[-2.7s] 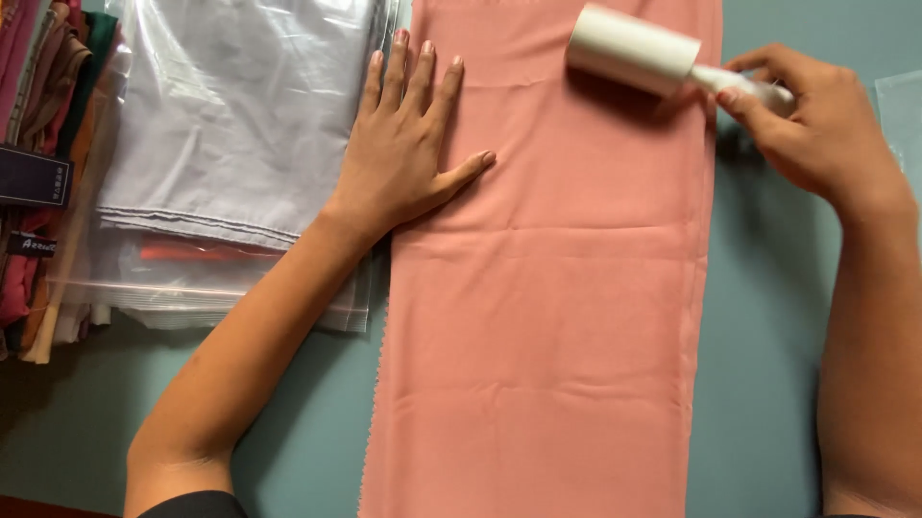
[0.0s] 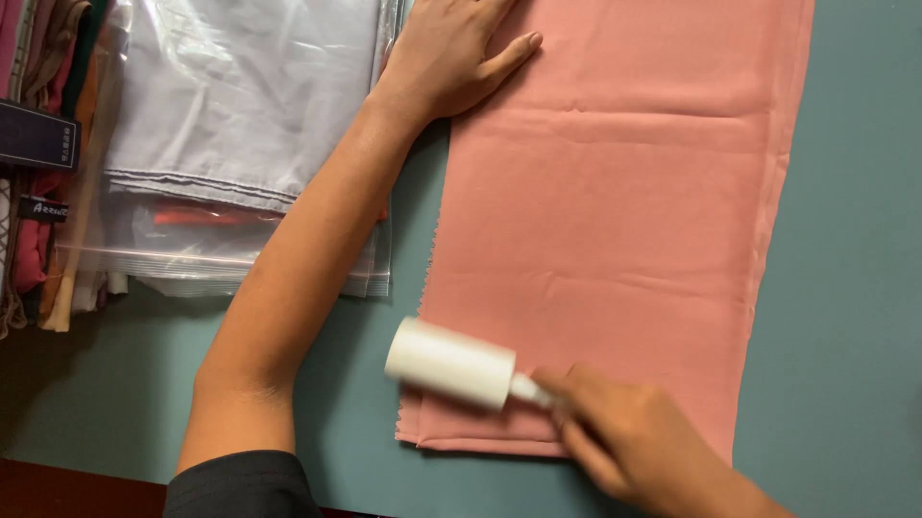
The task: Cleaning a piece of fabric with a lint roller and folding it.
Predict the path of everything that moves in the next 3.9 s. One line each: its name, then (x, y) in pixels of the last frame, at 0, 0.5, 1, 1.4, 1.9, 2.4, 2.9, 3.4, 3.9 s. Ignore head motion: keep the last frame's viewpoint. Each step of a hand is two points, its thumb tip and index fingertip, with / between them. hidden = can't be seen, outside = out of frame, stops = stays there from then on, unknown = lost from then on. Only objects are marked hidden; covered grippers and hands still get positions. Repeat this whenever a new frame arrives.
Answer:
white lint roller: (478, 373) (557, 362) (628, 365) (702, 422) outside outside outside outside (916, 101)
right hand: (566, 422)/(535, 382) (630, 408)/(623, 382) (712, 356)/(727, 355) (786, 331)/(815, 365) outside (876, 287)/outside (619, 445)/(614, 444) (881, 271)/outside (905, 198)/outside

